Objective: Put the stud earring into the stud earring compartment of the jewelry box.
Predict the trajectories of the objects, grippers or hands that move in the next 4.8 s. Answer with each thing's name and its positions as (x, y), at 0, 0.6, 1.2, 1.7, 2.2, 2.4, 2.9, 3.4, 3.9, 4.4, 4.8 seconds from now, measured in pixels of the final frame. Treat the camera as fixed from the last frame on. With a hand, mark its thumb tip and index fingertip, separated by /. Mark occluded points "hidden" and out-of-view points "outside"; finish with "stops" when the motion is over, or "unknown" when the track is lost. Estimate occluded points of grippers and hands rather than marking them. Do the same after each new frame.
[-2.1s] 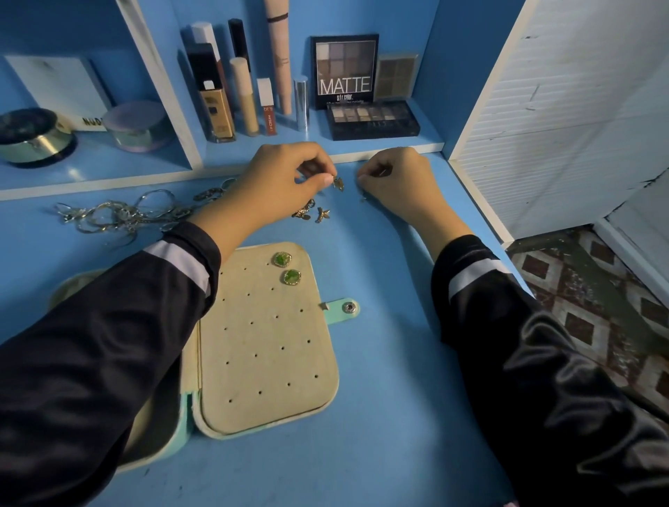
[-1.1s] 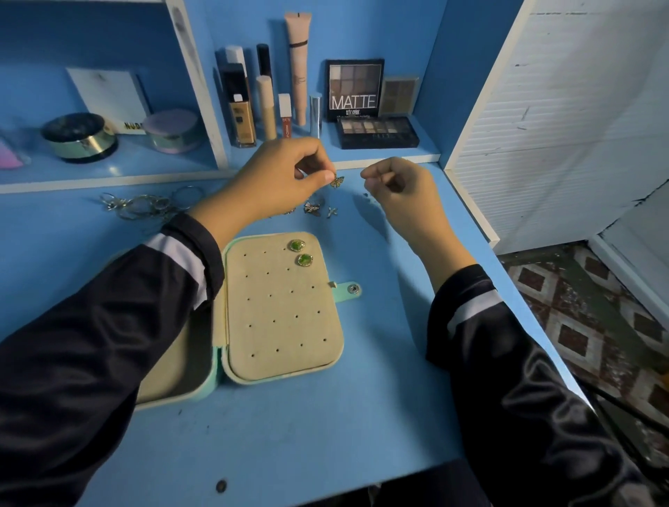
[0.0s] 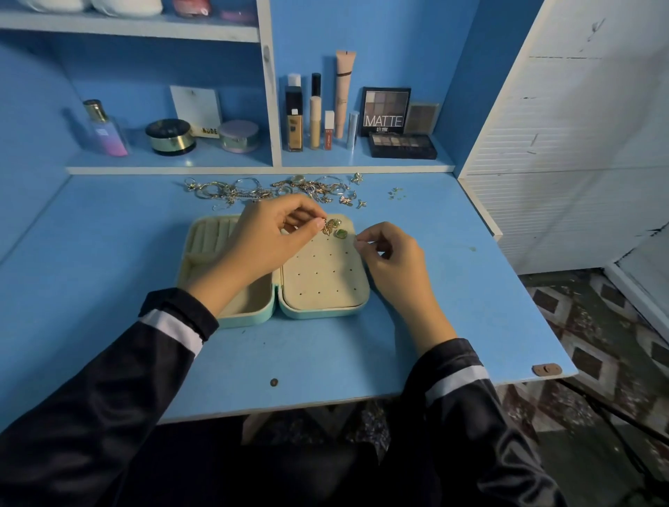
beige perforated earring panel of jewelry box: (324, 269) (323, 259) (320, 253) (328, 255) (327, 251) (326, 251) (312, 245) (300, 238) (288, 237) stops
gold butterfly stud earring: (331, 225) (315, 227) hidden hidden hidden hidden (312, 219) (300, 215) (286, 211) (281, 211) (280, 210)
left hand: (320, 223)/(325, 216) (308, 228)/(306, 230) (312, 231)/(310, 234) (320, 222)/(315, 221) (320, 220)/(317, 220) (318, 219)/(317, 219) (307, 214)/(316, 209) (303, 206)/(301, 198) (285, 204)/(292, 173) (279, 201)/(281, 173) (279, 200)/(279, 174)
right hand: (362, 244)/(359, 245) (361, 233)/(358, 233) (356, 221)/(352, 221) (351, 219)/(348, 216) (347, 217)/(345, 212) (345, 215)/(343, 210) (340, 218)/(336, 211) (322, 214)/(321, 208) (309, 214)/(306, 209) (301, 206)/(302, 198) (301, 211)/(298, 200)

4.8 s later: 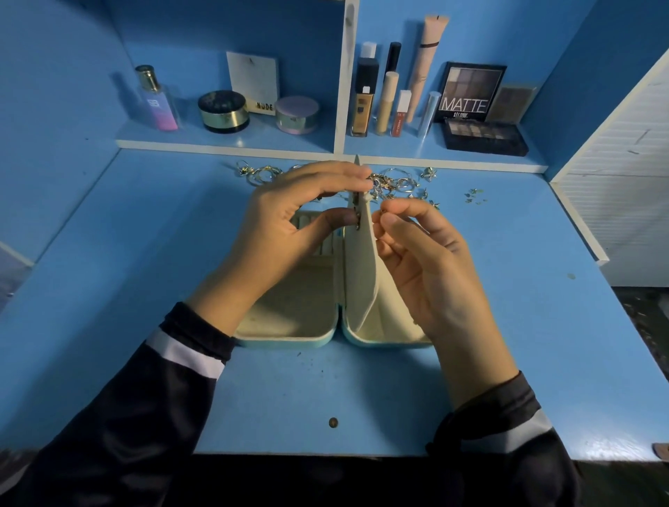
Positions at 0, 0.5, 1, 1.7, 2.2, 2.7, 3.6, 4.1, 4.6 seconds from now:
beige perforated earring panel of jewelry box: (361, 255) (358, 255) (358, 255) (358, 255) (355, 257) (356, 257) (355, 256) (359, 254) (404, 278)
gold butterfly stud earring: (358, 220) (354, 219) (355, 219) (354, 221) (351, 222) (351, 221) (350, 221) (358, 223) (420, 265)
tiny earring back: (379, 212) (373, 217) (369, 217) (366, 217) (365, 217) (363, 217) hidden hidden hidden
left hand: (357, 207)/(362, 175) (352, 206)/(357, 176) (355, 207)/(358, 176) (353, 209)/(355, 177) (352, 207)/(352, 178) (352, 209)/(352, 178) (351, 209)/(352, 176) (355, 215)/(363, 175) (413, 262)/(413, 215)
right hand: (383, 222)/(383, 210) (375, 228)/(374, 215) (372, 228)/(370, 215) (369, 223)/(366, 215) (363, 226)/(361, 216) (365, 225)/(366, 217) (365, 226)/(360, 212) (368, 281)/(366, 215) (444, 312)/(442, 252)

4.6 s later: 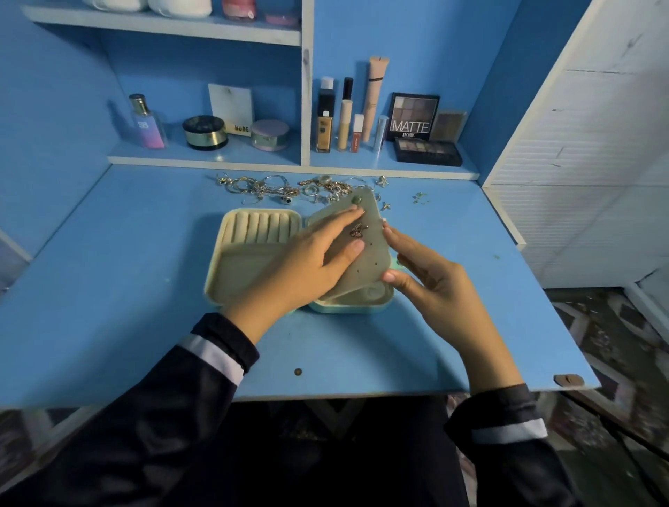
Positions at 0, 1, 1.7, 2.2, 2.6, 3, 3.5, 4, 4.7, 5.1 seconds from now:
beige perforated earring panel of jewelry box: (355, 254) (348, 269) (348, 269) (348, 269) (348, 269) (348, 269) (348, 269) (348, 269) (348, 269) (351, 275)
silver dragonfly stud earring: (386, 206) (386, 206) (386, 206) (387, 206) (387, 201) hidden hidden hidden (364, 267) (367, 267)
left hand: (361, 241)/(361, 206) (377, 211)/(381, 201) (391, 197)/(392, 196) (388, 199)/(390, 200) (388, 191)/(389, 192) (390, 183)/(393, 183) (379, 209)/(387, 205) (363, 245)/(368, 239) (358, 261)/(368, 260) (362, 261)/(369, 261)
right hand: (382, 273)/(381, 230) (418, 240)/(415, 233) (429, 202)/(422, 198) (425, 202)/(417, 199) (430, 198)/(425, 198) (434, 196)/(429, 197) (407, 219)/(408, 217) (396, 262)/(398, 263) (394, 271)/(391, 271) (396, 267)/(393, 268)

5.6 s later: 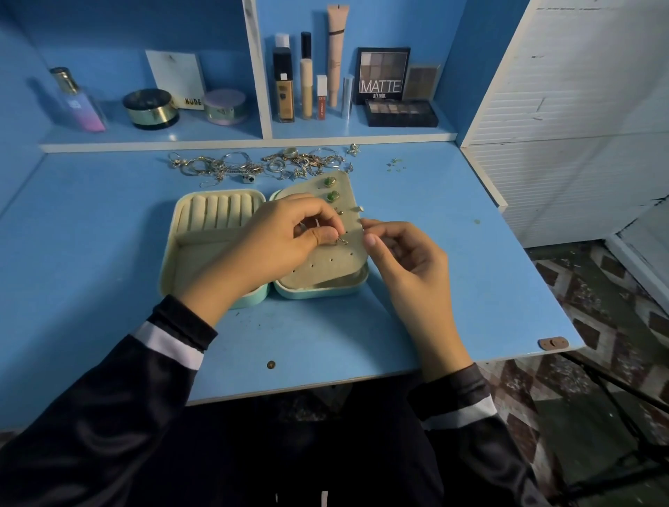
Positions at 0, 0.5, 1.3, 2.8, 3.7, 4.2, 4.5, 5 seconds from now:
beige perforated earring panel of jewelry box: (326, 250) (325, 249) (320, 238) (282, 221) stops
silver dragonfly stud earring: (343, 240) (345, 237) (335, 222) (276, 206) (274, 206) (271, 205) stops
left hand: (336, 235)/(344, 232) (339, 230)/(346, 229) (334, 212)/(348, 186) (271, 197)/(272, 171) (269, 197)/(270, 170) stops
right hand: (371, 239)/(366, 240) (370, 239)/(367, 237) (364, 233)/(358, 227) (296, 206)/(292, 199) (290, 204)/(285, 199) (285, 209)/(282, 200) (287, 207)/(284, 200) (281, 207)/(278, 202)

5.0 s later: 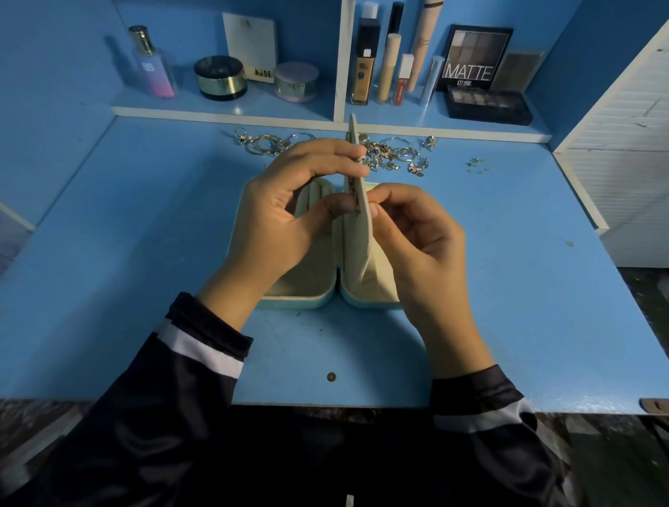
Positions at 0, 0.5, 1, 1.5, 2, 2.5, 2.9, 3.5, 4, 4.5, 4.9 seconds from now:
beige perforated earring panel of jewelry box: (356, 220) (358, 219) (368, 218) (404, 231) (391, 242) (388, 251) stops
silver dragonfly stud earring: (356, 205) (358, 204) (378, 208) (433, 249) stops
left hand: (358, 192)/(359, 167) (357, 193)/(359, 164) (368, 200)/(370, 159) (416, 237)/(423, 191) (414, 254)/(421, 211) (423, 177)/(425, 176) (421, 162)/(425, 155) (419, 166)/(421, 156) (417, 160)/(419, 160) (414, 148)/(419, 151) (405, 155)/(413, 156)
right hand: (368, 209)/(365, 202) (371, 212)/(366, 198) (388, 242)/(390, 187) (443, 278)/(444, 232) (432, 293)/(436, 256) (478, 213)/(475, 206) (491, 171)/(486, 168) (484, 164)/(472, 159) (483, 166)/(471, 163) (482, 167)/(472, 166) (489, 161)/(480, 162)

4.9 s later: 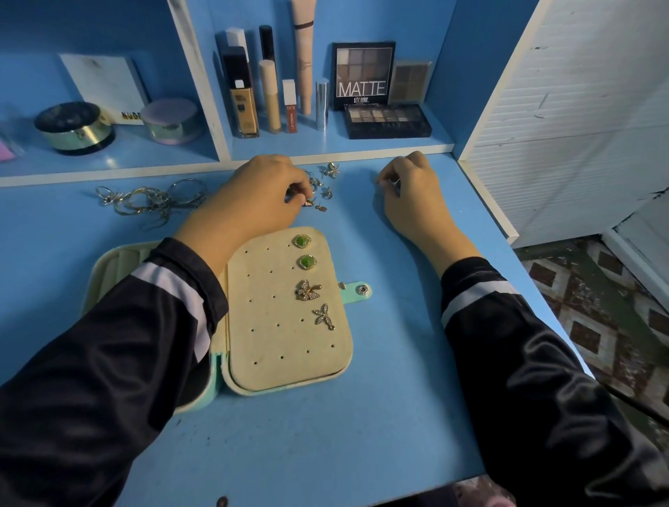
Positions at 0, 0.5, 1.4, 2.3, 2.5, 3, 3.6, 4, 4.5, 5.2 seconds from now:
beige perforated earring panel of jewelry box: (287, 312) (287, 312) (287, 312) (287, 312) (287, 312) (279, 273) (275, 270) (271, 267) (257, 270) (238, 274)
small ornate metal stud earring: (309, 202) (310, 200) (306, 192) (291, 354) (286, 380) (281, 399) hidden hidden hidden hidden
tiny earring back: hidden hidden hidden hidden hidden hidden (323, 328) (312, 331) (295, 335) (266, 333)
left hand: (302, 190)/(312, 189) (308, 194)/(312, 192) (300, 183)/(305, 183) (302, 312)/(305, 314) (302, 331)/(304, 334) (293, 335)/(299, 340) (286, 323)/(291, 325) (278, 328)/(279, 320) (260, 333)/(259, 318) (229, 333)/(225, 312)
right hand: (394, 182)/(386, 183) (392, 183)/(386, 183) (368, 193)/(364, 196) (363, 324)/(360, 329) (356, 334)/(353, 346) (336, 343)/(341, 349) (327, 339)/(329, 340) (321, 342)/(321, 341) (301, 344)/(297, 343) (277, 332)/(272, 340)

